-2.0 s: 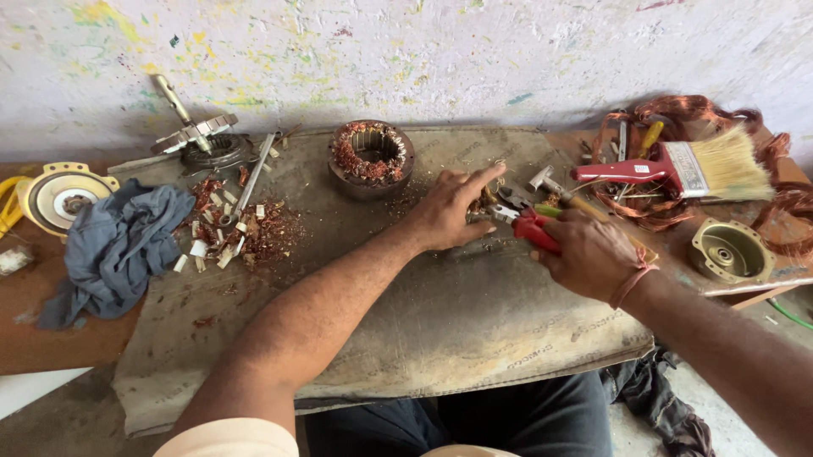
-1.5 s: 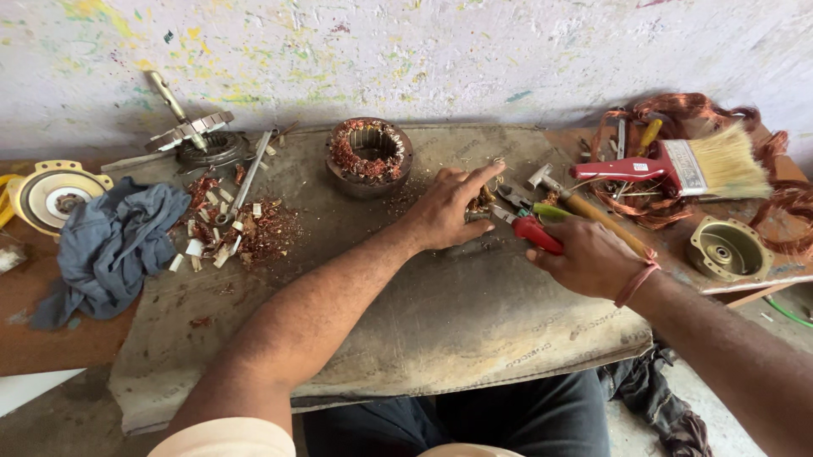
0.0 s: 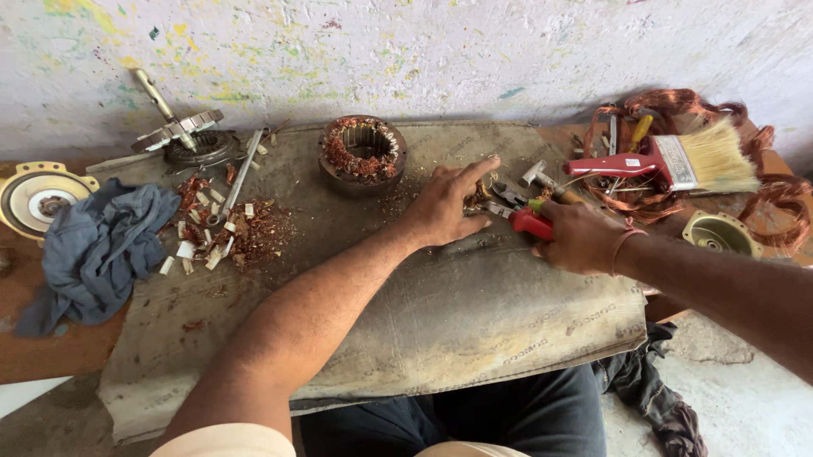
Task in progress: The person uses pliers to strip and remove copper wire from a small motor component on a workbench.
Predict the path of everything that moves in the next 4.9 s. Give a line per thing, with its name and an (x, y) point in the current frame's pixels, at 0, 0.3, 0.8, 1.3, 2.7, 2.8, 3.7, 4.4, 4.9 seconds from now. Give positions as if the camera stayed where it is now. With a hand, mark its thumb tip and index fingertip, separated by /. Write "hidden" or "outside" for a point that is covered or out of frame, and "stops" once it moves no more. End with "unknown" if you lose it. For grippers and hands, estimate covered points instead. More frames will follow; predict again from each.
red-handled pliers: (526, 221) (527, 216) (521, 225) (514, 222) (549, 225) (551, 226) (548, 219) (548, 184) (504, 133)
small motor stator with copper windings: (475, 199) (476, 198) (473, 203) (473, 206) (465, 214) (463, 214) (464, 211) (455, 192) (458, 169)
left hand: (491, 227)/(495, 160) (490, 226)/(494, 160) (487, 227)/(495, 179) (491, 229)/(491, 191) (485, 192)/(483, 189) (482, 178)/(478, 170) (465, 237)/(480, 190) (465, 162)/(461, 145) (449, 142)/(452, 122)
right hand: (534, 245)/(540, 225) (544, 237)/(552, 210) (537, 257)/(533, 227) (533, 250)/(536, 235) (543, 243)/(569, 217) (541, 241)/(570, 219) (537, 243)/(577, 220) (529, 202)/(576, 183) (492, 155)/(500, 148)

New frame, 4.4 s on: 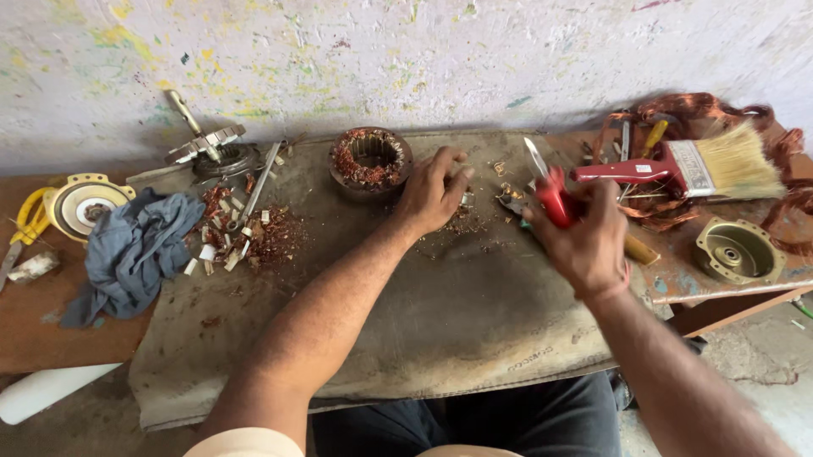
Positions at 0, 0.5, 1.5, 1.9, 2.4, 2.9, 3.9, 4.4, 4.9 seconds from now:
red-handled pliers: (550, 190) (507, 141) (519, 125) (520, 120) (500, 130) (496, 132) (474, 155) stops
small motor stator with copper windings: (460, 199) (462, 176) (490, 157) (481, 153) (476, 165) (472, 179) (418, 128) (421, 136) (421, 112)
left hand: (470, 169)/(466, 153) (453, 150)/(456, 131) (482, 146)/(487, 110) (469, 128)/(446, 80) (469, 136)/(471, 152) (467, 138)/(466, 154) (391, 89)/(398, 102) (403, 92)/(407, 103) (401, 77)/(403, 83)
right hand: (531, 209)/(579, 190) (495, 163)/(504, 156) (481, 189)/(492, 136) (485, 188)/(496, 133) (479, 193)/(487, 144) (484, 197)/(484, 147) (495, 181)/(473, 144) (485, 185)/(472, 150) (466, 173)/(477, 158)

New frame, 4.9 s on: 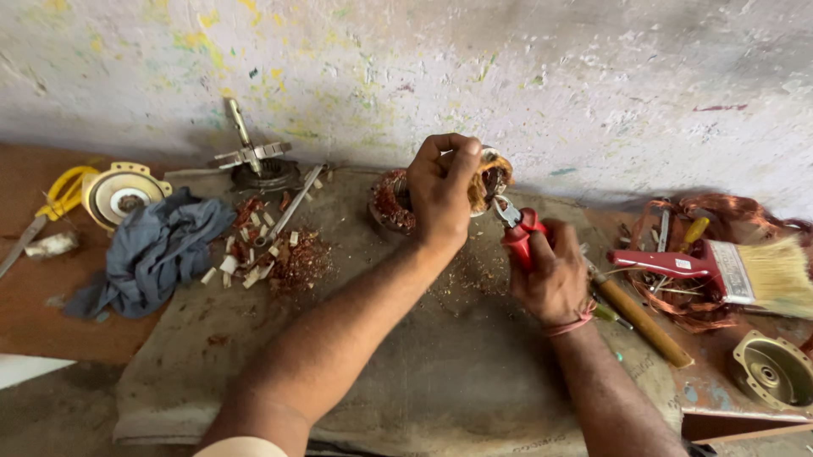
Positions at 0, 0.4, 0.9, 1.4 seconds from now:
red-handled pliers: (521, 231) (514, 234) (535, 226) (538, 220)
left hand: (473, 145)/(471, 149) (491, 150)/(481, 139) (478, 150)/(476, 153) (467, 145)/(460, 149)
right hand: (511, 244)/(527, 233) (494, 259)/(501, 259) (526, 240)/(541, 225) (546, 242)/(542, 202)

